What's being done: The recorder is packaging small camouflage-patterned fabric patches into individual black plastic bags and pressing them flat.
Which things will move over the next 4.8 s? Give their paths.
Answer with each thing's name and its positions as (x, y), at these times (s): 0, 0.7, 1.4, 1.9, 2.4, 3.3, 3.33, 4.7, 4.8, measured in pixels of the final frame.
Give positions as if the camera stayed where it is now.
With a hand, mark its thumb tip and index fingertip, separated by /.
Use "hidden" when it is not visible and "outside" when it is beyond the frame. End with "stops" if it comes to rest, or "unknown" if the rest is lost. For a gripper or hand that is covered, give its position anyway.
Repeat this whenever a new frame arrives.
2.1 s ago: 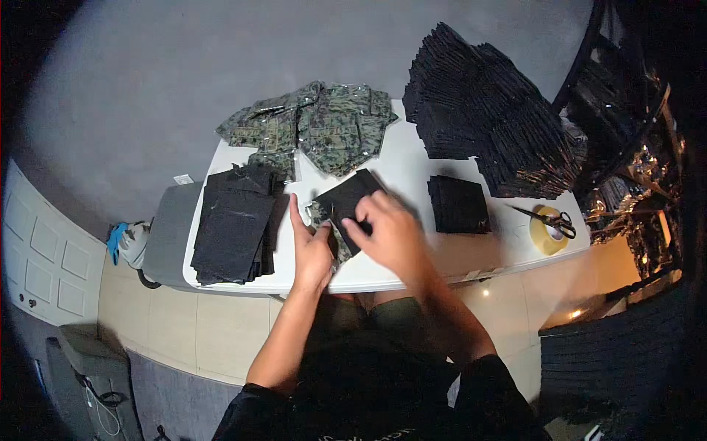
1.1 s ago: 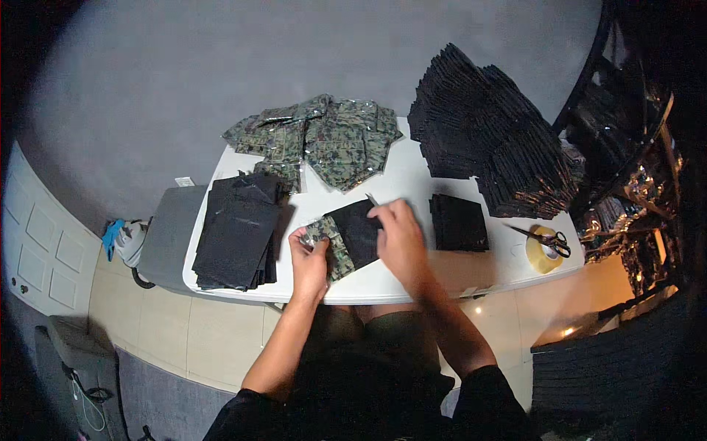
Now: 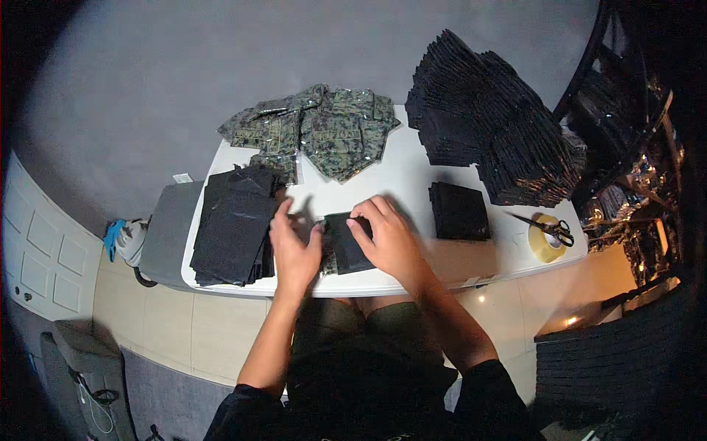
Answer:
black plastic bag: (359, 240) (367, 234) (376, 232) (380, 227) (380, 230) (369, 217) (369, 216) (359, 231) (339, 229)
left hand: (312, 225)/(289, 198) (352, 251)/(342, 218) (331, 239)/(318, 218) (325, 230)/(319, 217) (335, 238)/(331, 215) (339, 242)/(312, 209) (340, 242)/(312, 210) (334, 211)/(343, 162) (330, 200)/(348, 153)
right hand: (351, 225)/(357, 219) (357, 248)/(355, 217) (355, 243)/(358, 229) (340, 246)/(353, 238) (343, 260)/(367, 247) (352, 247)/(360, 241) (351, 248)/(358, 241) (360, 209)/(337, 185) (361, 200)/(346, 181)

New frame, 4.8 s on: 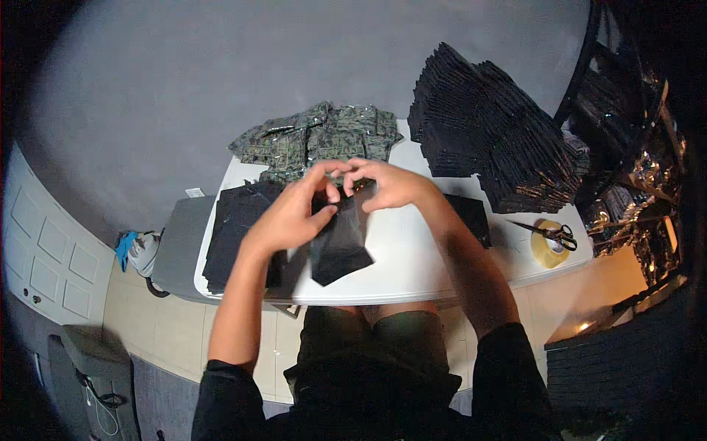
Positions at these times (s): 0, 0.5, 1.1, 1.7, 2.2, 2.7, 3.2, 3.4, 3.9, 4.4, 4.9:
black plastic bag: (341, 240) (376, 217) (368, 203) (372, 242) (368, 238) (367, 237) (371, 241) (378, 219) (371, 250) (369, 253) (366, 255)
left hand: (331, 213)/(346, 169) (323, 207)/(351, 172) (329, 183)/(354, 145) (328, 187)/(336, 158) (390, 265)/(370, 220) (393, 270)/(371, 224) (349, 245)/(326, 204) (352, 223)/(341, 185) (340, 278)/(350, 259) (381, 251)/(361, 216) (375, 265)/(360, 222)
right hand: (361, 212)/(347, 195) (386, 198)/(387, 187) (409, 176)/(409, 168) (406, 192)/(403, 170) (371, 258)/(374, 225) (373, 265)/(376, 230) (384, 255)/(404, 214) (396, 214)/(421, 181) (390, 291)/(386, 267) (365, 245)/(369, 214) (370, 270)/(374, 233)

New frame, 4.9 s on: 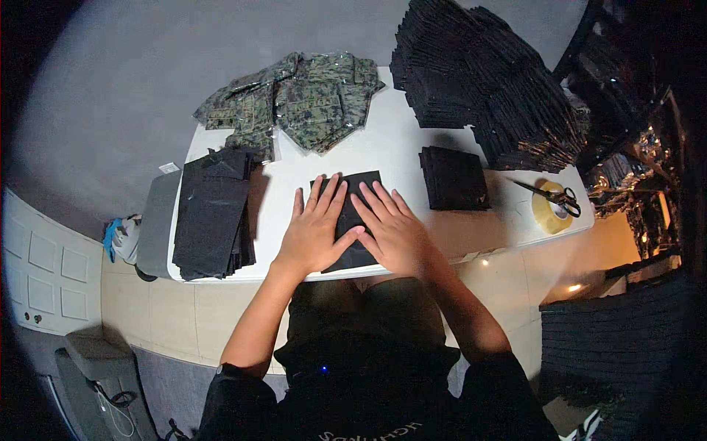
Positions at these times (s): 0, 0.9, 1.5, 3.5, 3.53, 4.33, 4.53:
black plastic bag: (350, 220) (362, 218) (355, 206) (354, 178) (357, 176) (349, 215) (347, 211)
left hand: (362, 231)/(342, 183) (309, 205)/(307, 197) (324, 199)/(319, 193) (306, 166)/(306, 164) (307, 166)/(307, 164) (361, 238)/(345, 193) (373, 246)/(348, 194)
right hand: (356, 237)/(358, 195) (398, 198)/(415, 193) (399, 187)/(405, 178) (408, 158)/(409, 156) (409, 159)/(410, 157) (357, 235)/(359, 192) (351, 239)/(357, 196)

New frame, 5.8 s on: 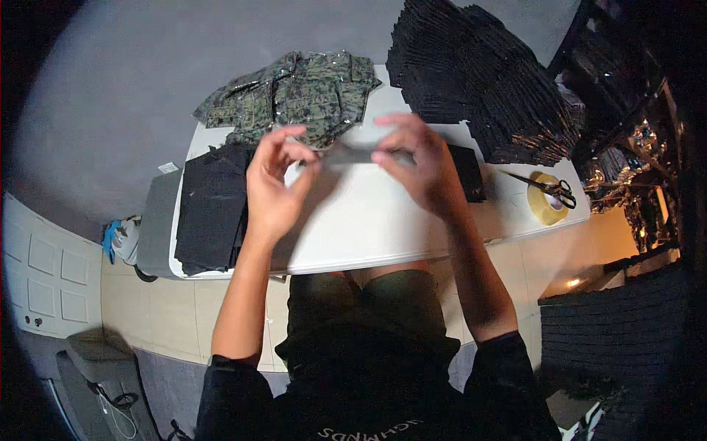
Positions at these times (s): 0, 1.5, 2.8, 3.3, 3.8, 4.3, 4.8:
black plastic bag: (353, 157) (345, 210) (348, 213) (351, 214) (348, 212) (354, 216) (352, 208)
left hand: (316, 172)/(304, 136) (352, 200)/(334, 169) (348, 196)/(338, 158) unknown
right hand: (376, 164)/(379, 126) (359, 247)/(367, 205) (352, 216)/(356, 182) (344, 210)/(344, 171) (351, 222)/(352, 184) (382, 264)/(371, 237) (388, 227)/(387, 224)

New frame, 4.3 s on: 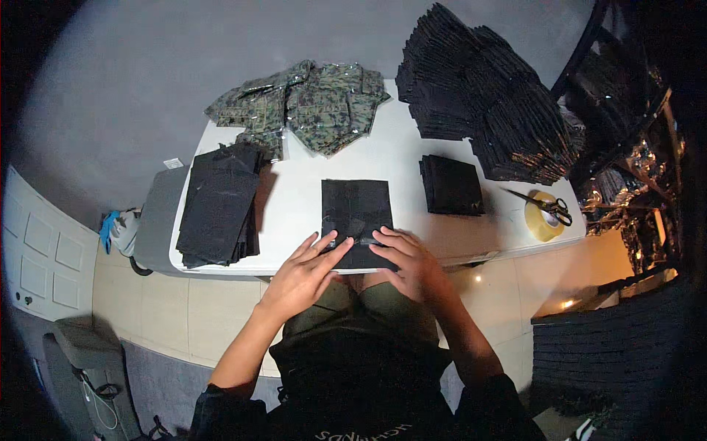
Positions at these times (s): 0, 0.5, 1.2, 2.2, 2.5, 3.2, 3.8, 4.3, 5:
left hand: (334, 274)/(351, 238) (325, 239)/(327, 197) (325, 222)/(321, 187) (356, 259)/(350, 220) (349, 258)/(338, 218) (365, 259)/(356, 218) (316, 224)/(328, 209) (326, 216)/(350, 216) (337, 218)/(346, 215)
right hand: (380, 272)/(372, 245) (389, 237)/(389, 234) (385, 219)/(392, 219) (384, 221)/(392, 219) (384, 220)/(393, 210) (358, 270)/(362, 231) (353, 268)/(358, 232) (353, 268)/(357, 234) (352, 269)/(373, 221)

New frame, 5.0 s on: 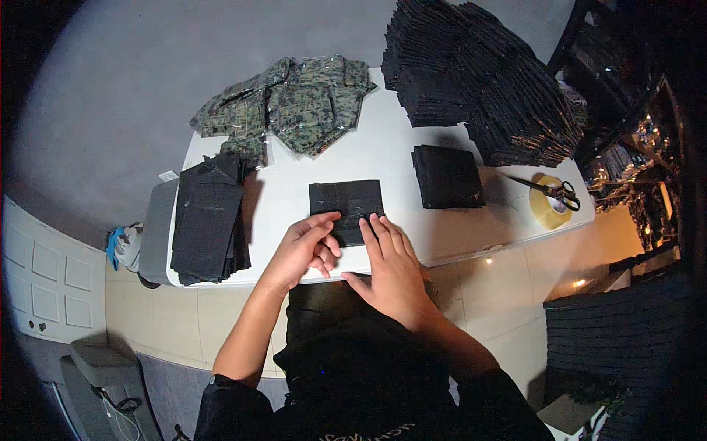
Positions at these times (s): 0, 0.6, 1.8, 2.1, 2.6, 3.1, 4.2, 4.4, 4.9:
black plastic bag: (347, 212) (346, 212) (348, 213) (352, 215) (340, 197) (344, 216) (336, 227) (353, 219) (442, 166)
left hand: (328, 221)/(338, 216) (332, 219)/(321, 209) (326, 222)/(326, 196) (326, 200)/(327, 179) (317, 224)/(317, 205) (357, 235)/(344, 192) (318, 207)/(316, 193) (338, 187)/(335, 186) (413, 147)/(409, 155)
right hand: (347, 273)/(365, 221) (342, 273)/(366, 220) (366, 236)/(368, 200) (365, 204)/(357, 176) (365, 221)/(362, 202) (348, 234)/(357, 196) (342, 242)/(366, 195) (374, 221)/(396, 182) (464, 173)/(479, 146)

